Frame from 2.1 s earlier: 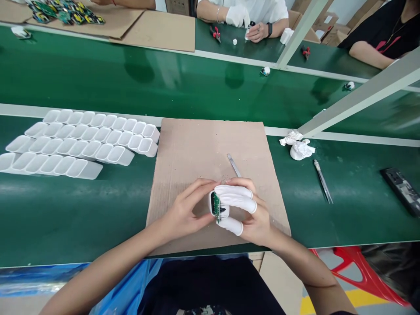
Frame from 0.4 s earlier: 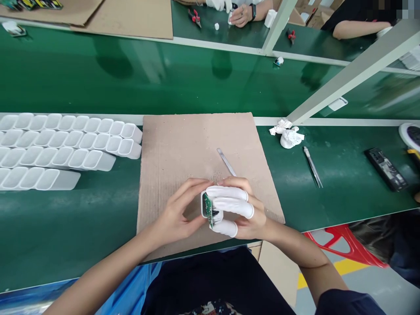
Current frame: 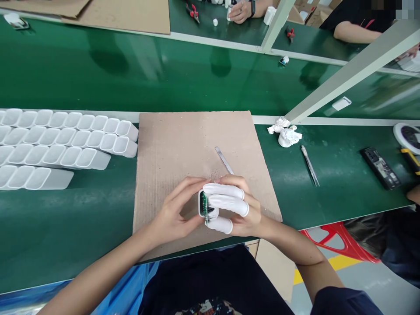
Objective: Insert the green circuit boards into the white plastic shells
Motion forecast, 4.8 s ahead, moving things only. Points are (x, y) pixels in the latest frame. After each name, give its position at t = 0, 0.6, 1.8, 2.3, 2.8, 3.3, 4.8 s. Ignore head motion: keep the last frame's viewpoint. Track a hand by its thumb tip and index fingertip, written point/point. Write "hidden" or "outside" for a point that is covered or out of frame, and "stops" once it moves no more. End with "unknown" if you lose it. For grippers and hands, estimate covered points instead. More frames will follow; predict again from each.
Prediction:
white plastic shell: (203, 204) (204, 205) (205, 204) (201, 204) (199, 202) (202, 202) (196, 200)
green circuit board: (206, 207) (208, 211) (204, 204) (201, 202) (201, 202) (204, 202) (196, 200)
left hand: (208, 209)/(215, 184) (209, 210)/(216, 183) (211, 214)/(213, 183) (207, 222)/(215, 187) (207, 220)/(214, 185) (205, 207)/(210, 182) (197, 200)/(196, 180)
right hand: (208, 219)/(208, 203) (208, 225)/(210, 209) (198, 229)/(204, 200) (199, 225)/(199, 197) (203, 231)/(199, 201) (224, 208)/(226, 209) (283, 231)/(258, 164)

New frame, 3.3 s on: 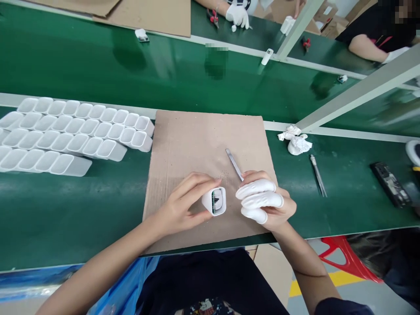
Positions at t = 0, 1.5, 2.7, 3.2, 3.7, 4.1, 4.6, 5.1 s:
white plastic shell: (215, 201) (209, 198) (216, 194) (217, 196) (215, 202) (206, 215) (210, 203) (191, 166)
green circuit board: (217, 201) (209, 198) hidden hidden (217, 203) (207, 215) (217, 203) hidden
left hand: (217, 207)/(225, 182) (209, 199)/(213, 179) (215, 198)/(224, 182) (218, 197)/(225, 182) (216, 206)/(220, 183) (217, 232)/(214, 188) (218, 218)/(210, 180) (204, 181)/(186, 147)
right hand: (238, 209)/(240, 209) (295, 236)/(272, 169) (227, 190)/(223, 194) (227, 190)/(222, 194) (317, 149)/(317, 149) (312, 146)/(308, 147) (228, 225)/(222, 173) (187, 161)/(178, 152)

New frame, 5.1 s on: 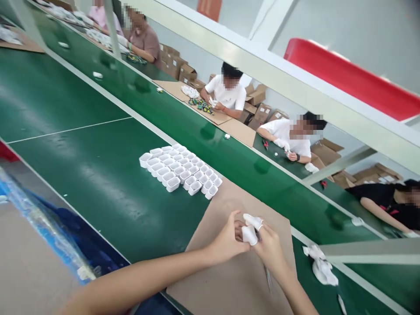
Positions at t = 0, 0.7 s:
white plastic shell: (248, 231) (227, 184)
left hand: (254, 250)/(245, 214) (246, 219)/(243, 235)
right hand: (250, 226)/(245, 216) (222, 184)/(227, 191)

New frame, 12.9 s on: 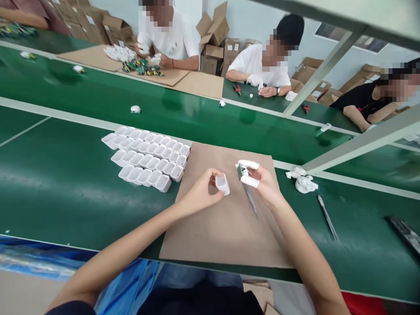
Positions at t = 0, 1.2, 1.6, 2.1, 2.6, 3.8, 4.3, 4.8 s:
white plastic shell: (222, 184) (232, 215) (233, 214) (234, 212) (236, 210) (234, 202) (230, 204) (229, 204)
green circuit board: (242, 171) (239, 215) (236, 221) (235, 215) (233, 212) (233, 209) (232, 209) (228, 211)
left hand: (222, 192)/(220, 181) (237, 224)/(240, 203) (235, 224)/(239, 204) (233, 223)/(237, 202) (235, 222)/(238, 201) (237, 229)/(242, 192) (233, 231)/(245, 201) (229, 229)/(242, 211)
right hand: (238, 177)/(236, 162) (238, 232)/(241, 215) (236, 232)/(237, 214) (232, 226)/(238, 206) (229, 228)/(233, 204) (242, 222)/(243, 211) (243, 225)/(234, 222) (243, 228)/(232, 231)

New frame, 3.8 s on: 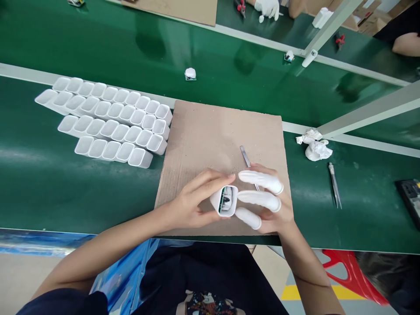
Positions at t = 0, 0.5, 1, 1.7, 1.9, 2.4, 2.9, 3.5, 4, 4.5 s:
white plastic shell: (225, 201) (219, 201) (216, 201) (198, 199) (237, 128) (258, 71) (298, 98) stops
white plastic shell: (140, 157) (140, 157) (140, 157) (140, 157) (140, 157) (140, 157) (152, 181) (192, 201) (225, 184) (229, 201)
green circuit board: (190, 74) (190, 74) (190, 74) (190, 74) (190, 74) (190, 74) (205, 142) (184, 220) hidden hidden
left hand: (231, 218)/(240, 175) (225, 224)/(244, 182) (220, 220)/(239, 194) (221, 192)/(226, 162) (207, 167)/(208, 149) (125, 176)/(131, 165) (151, 187)/(154, 191) (192, 208)/(196, 192) (226, 192)/(238, 170) (233, 205)/(248, 183)
right hand: (239, 207)/(241, 198) (240, 211)/(228, 209) (239, 213)/(226, 216) (224, 194)/(215, 182) (245, 131)/(244, 120) (252, 94)/(256, 85) (224, 146)/(226, 142) (219, 188)/(211, 188) (250, 200)/(261, 180) (241, 225)/(243, 201)

